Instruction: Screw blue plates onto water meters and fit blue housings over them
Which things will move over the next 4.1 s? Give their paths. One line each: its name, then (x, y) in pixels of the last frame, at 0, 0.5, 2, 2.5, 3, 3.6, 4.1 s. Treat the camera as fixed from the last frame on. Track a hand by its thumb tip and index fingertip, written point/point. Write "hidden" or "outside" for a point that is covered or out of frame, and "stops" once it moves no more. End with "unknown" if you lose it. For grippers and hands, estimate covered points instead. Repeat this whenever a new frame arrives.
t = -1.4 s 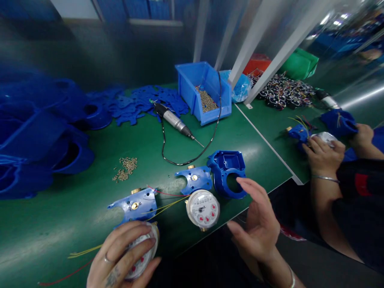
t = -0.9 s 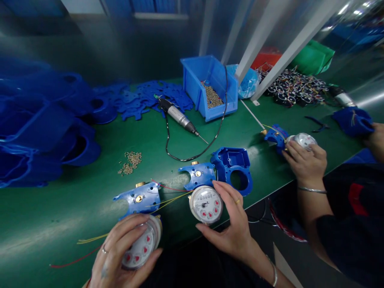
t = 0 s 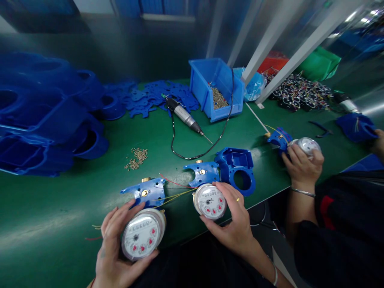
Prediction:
water meter with blue plate: (143, 226) (155, 219) hidden hidden (158, 213) stops
water meter with blue plate: (302, 146) (302, 146) (250, 140) (250, 140) (246, 123) hidden hidden
left hand: (152, 239)/(131, 209) (162, 240)/(148, 211) unknown
right hand: (205, 212)/(216, 185) (204, 211)/(215, 184) (249, 150)/(250, 130) (249, 149)/(249, 135) (226, 139)/(256, 105) unknown

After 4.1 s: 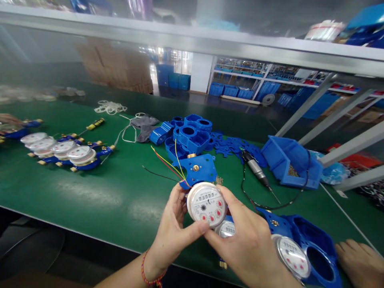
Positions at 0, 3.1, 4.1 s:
water meter with blue plate: (290, 252) (290, 252) (320, 250)
water meter with blue plate: (205, 200) (252, 242) (260, 232)
blue plastic housing: (313, 250) (326, 242) (312, 232)
left hand: (210, 220)/(197, 182) (246, 247)/(223, 224) (253, 240)/(233, 218)
right hand: (204, 217)/(216, 189) outside/(326, 274) (303, 267)/(304, 247)

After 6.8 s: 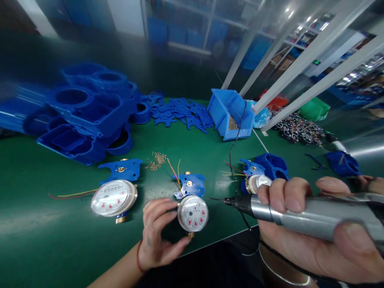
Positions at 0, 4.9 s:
left hand: (186, 235)/(178, 214) outside

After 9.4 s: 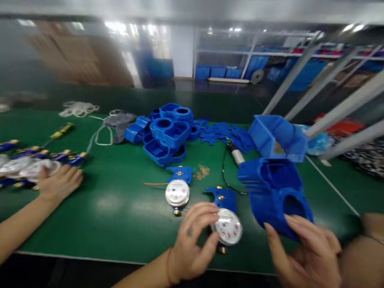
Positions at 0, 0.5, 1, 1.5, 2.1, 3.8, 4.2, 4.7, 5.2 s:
blue plastic housing: (276, 196) (265, 208) (254, 207) (261, 208) (254, 208) (208, 187) (204, 185) (220, 184) (204, 180)
left hand: (221, 239)/(227, 225) (209, 235)/(211, 242) (207, 227)/(210, 221) (205, 213)/(211, 207) (208, 204)/(209, 195) (208, 195)/(211, 185) (207, 187)/(208, 190) (217, 186)/(210, 180) (201, 180)/(203, 181)
right hand: (272, 230)/(284, 230) (263, 240)/(271, 247) (254, 233)/(269, 234) (267, 233)/(285, 227) (262, 233)/(275, 226) (220, 195)/(213, 188) (220, 200)/(216, 205) (239, 200)/(229, 200) (233, 203)/(226, 197)

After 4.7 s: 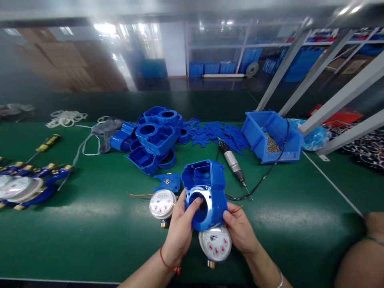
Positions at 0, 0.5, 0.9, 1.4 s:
blue plastic housing: (204, 194) (185, 191) (182, 199) (181, 199)
left hand: (199, 197)/(195, 188) (179, 193)/(187, 191) (166, 195)/(184, 192) (172, 203)/(179, 202)
right hand: (223, 211)/(213, 211) (217, 215)/(209, 209) (214, 214)/(211, 196) (200, 212)/(194, 213)

